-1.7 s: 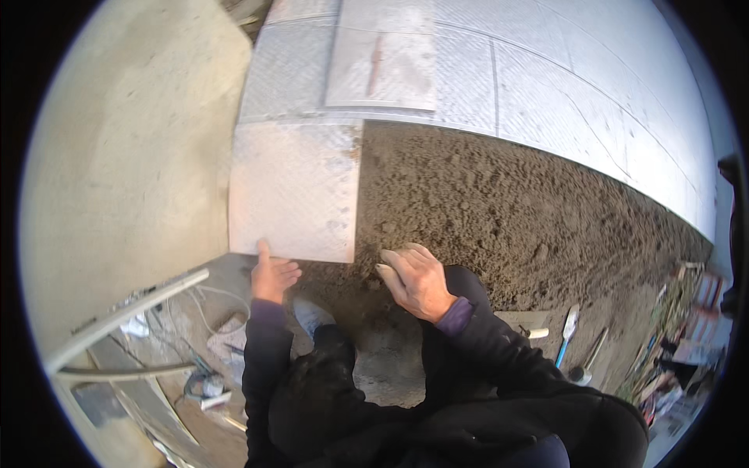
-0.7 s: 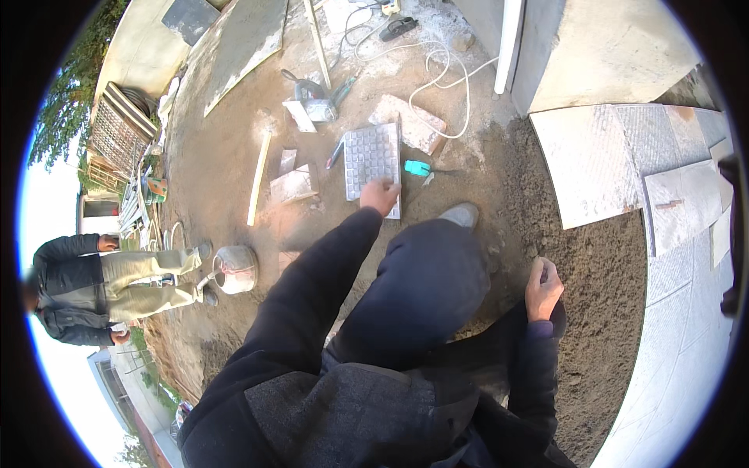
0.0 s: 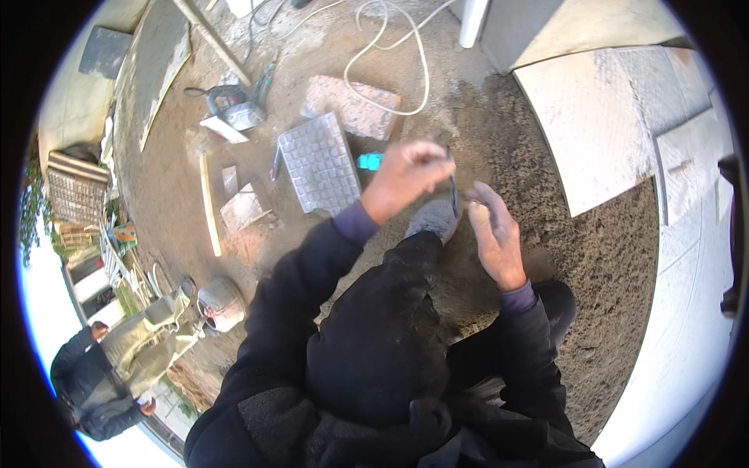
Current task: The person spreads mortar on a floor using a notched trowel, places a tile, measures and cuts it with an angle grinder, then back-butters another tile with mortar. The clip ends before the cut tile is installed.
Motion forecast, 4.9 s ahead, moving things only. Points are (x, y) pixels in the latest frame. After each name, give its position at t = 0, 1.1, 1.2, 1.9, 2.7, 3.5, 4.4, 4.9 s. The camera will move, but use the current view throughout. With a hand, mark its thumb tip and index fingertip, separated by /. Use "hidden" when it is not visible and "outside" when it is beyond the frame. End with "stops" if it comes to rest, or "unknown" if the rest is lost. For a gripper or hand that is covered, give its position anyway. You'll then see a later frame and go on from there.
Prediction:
teal tape measure: (371, 163) (600, 259) (642, 270) (586, 249) (575, 39) (576, 51) (583, 71) (575, 51)
dark pencil: (453, 190) (645, 402) (650, 422) (644, 308) hidden hidden hidden hidden
left hand: (435, 163)/(434, 161) (641, 411)/(676, 352) (651, 423)/(684, 376) (637, 321)/(658, 279) (640, 90)/(629, 70) (637, 101)/(626, 78) (634, 105)/(619, 82) (633, 95)/(622, 71)
right hand: (473, 211)/(473, 195) (653, 396)/(649, 372) (660, 408)/(658, 397) (651, 291)/(638, 303) (631, 217)/(616, 222) (621, 219)/(601, 220) (610, 225)/(590, 228) (615, 211)/(592, 218)

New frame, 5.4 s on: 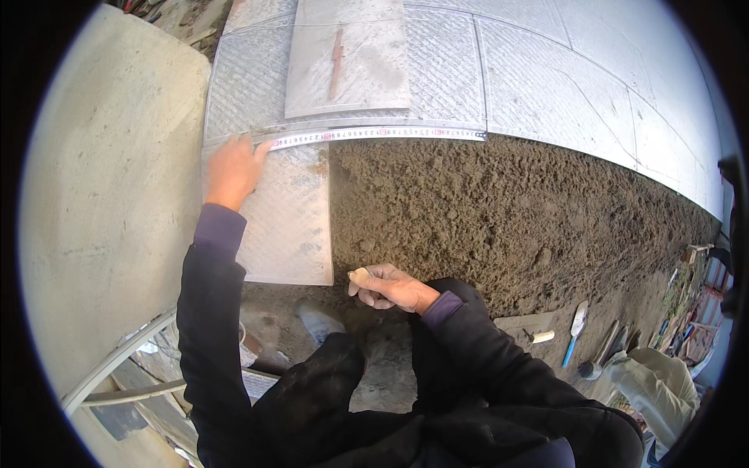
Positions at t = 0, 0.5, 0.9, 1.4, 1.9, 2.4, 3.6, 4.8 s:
pale pink square tile: (282, 215) (282, 215) (282, 215) (282, 215) (282, 215) (282, 215) (282, 215) (282, 235)
teal tape measure: (248, 152) (283, 140) (279, 134) (253, 149) (272, 195) (306, 333) hidden (227, 332)
left hand: (270, 142)/(246, 147) (298, 135)/(276, 138) (312, 121)/(286, 122) (282, 133)/(258, 132) (281, 200)/(262, 202) (308, 346)/(288, 339) (212, 321)/(215, 325) (248, 267)/(267, 280)
right hand: (357, 273)/(359, 295) (377, 272)/(373, 293) (380, 270)/(377, 291) (361, 270)/(362, 293) (403, 268)/(392, 293) (514, 227)/(479, 239) (338, 349)/(342, 343) (340, 218)/(378, 226)

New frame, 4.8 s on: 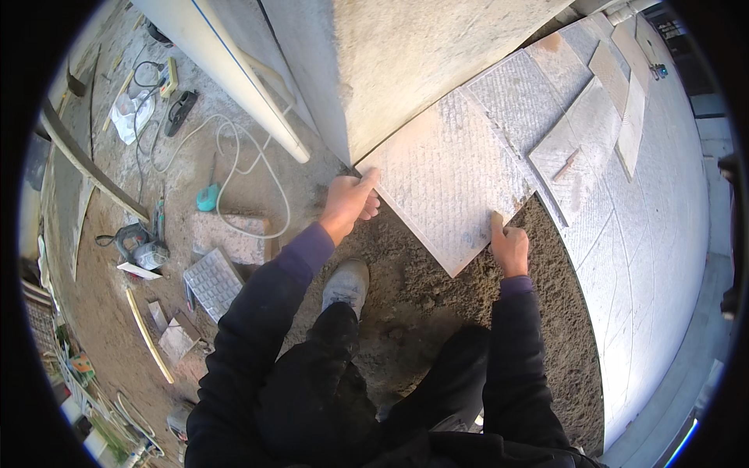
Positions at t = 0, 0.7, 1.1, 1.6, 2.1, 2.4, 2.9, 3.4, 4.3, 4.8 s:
pale pink square tile: (447, 181) (459, 175) (459, 185) (525, 309) (503, 386) (495, 412) outside outside outside (211, 460)
left hand: (375, 169)/(372, 196) (387, 166)/(384, 183) (411, 187)/(407, 199) (489, 400)/(496, 373) outside outside outside outside outside (190, 442)/(194, 450)
right hand: (494, 214)/(498, 240) (504, 212)/(505, 241) (522, 222)/(499, 245) (526, 326)/(501, 306) (475, 345)/(438, 326) (425, 360)/(384, 349) (407, 360)/(378, 356) (319, 412)/(314, 403) (346, 349)/(345, 333) (280, 341)/(294, 333)

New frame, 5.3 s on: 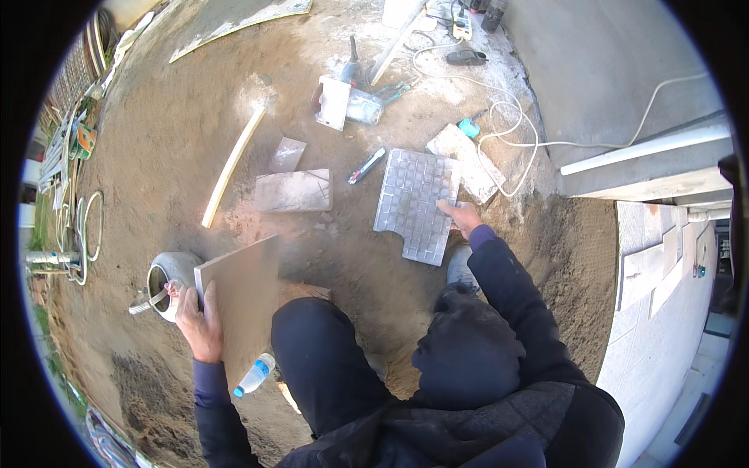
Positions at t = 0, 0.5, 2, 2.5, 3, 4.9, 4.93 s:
pale pink square tile: (240, 304) (236, 313) (266, 260) (257, 271) (257, 280) (275, 325) (275, 326)
grey notched tile with grid back: (418, 204) (480, 142) (532, 69) stops
blue handheld power tile cutter: (349, 101) (349, 101) (356, 104) (345, 117) (364, 154) (381, 238) (381, 238)
left hand: (207, 284)/(201, 302) (207, 302)/(205, 317) (257, 266)/(246, 278) (247, 282)/(236, 295) (257, 284)/(245, 295) (257, 326)/(244, 325) (257, 326)/(244, 325)
right hand: (437, 201)/(438, 208) (491, 119)/(498, 126) (363, 62)/(361, 74) (350, 86)/(349, 94) (352, 132)/(362, 137) (423, 240)/(414, 219) (423, 242)/(413, 220)

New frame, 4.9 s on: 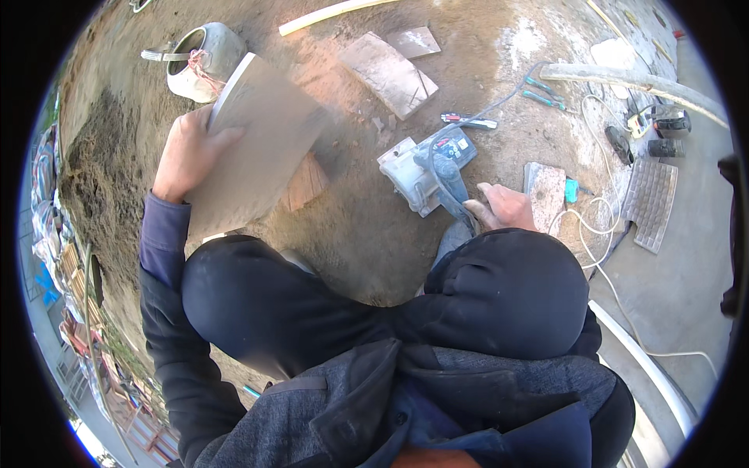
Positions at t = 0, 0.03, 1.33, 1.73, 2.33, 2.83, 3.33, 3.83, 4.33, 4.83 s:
pale pink square tile: (255, 146) (254, 147) (254, 139) (250, 144) (239, 168) stops
blue handheld power tile cutter: (431, 166) (431, 166) (431, 169) (428, 174) (341, 10) (353, 82) (364, 80) (362, 90) (348, 97) (343, 99)
left hand: (237, 131)/(225, 121) (237, 131)/(226, 121) (238, 127)/(223, 122) (223, 126)/(212, 124) (212, 154)/(203, 142) (209, 156)/(203, 145) (207, 168)/(199, 156) (203, 171)/(195, 168) (204, 174)/(195, 171) (207, 175)/(193, 176)
right hand: (463, 208)/(474, 182) (461, 208)/(473, 182) (445, 191)/(459, 164) (433, 161)/(430, 162) outside (349, 32)/(358, 52) (348, 51)/(362, 64) (337, 71)/(353, 83) (328, 71)/(347, 84) (321, 71)/(341, 86)

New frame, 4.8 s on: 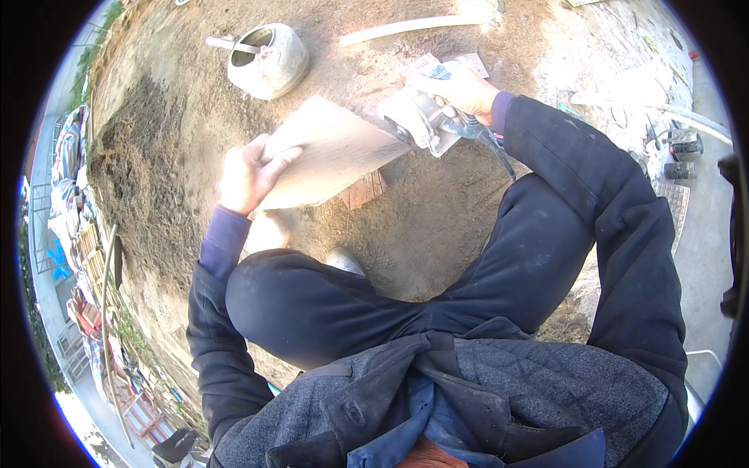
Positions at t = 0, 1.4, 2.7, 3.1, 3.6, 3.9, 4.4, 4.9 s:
pale pink square tile: (329, 152) (333, 152) (335, 151) (335, 150) (338, 153) (341, 152) stops
blue handheld power tile cutter: (425, 108) (422, 105) (427, 102) (426, 98) (424, 95) (426, 92) (428, 88) (435, 83)
left hand: (297, 153)/(277, 153) (306, 150)/(283, 152) (311, 150)/(286, 152) (311, 150)/(285, 153) (314, 151)/(287, 153) (318, 151)/(289, 153) (321, 151)/(292, 153) (325, 151)/(297, 152)
right hand: (412, 81)/(422, 97) (419, 77)/(417, 84) (428, 71)/(418, 67) (431, 67)/(421, 64) (433, 67)/(422, 57) (438, 63)/(425, 58) (439, 59)/(421, 47) (450, 52)/(429, 39)

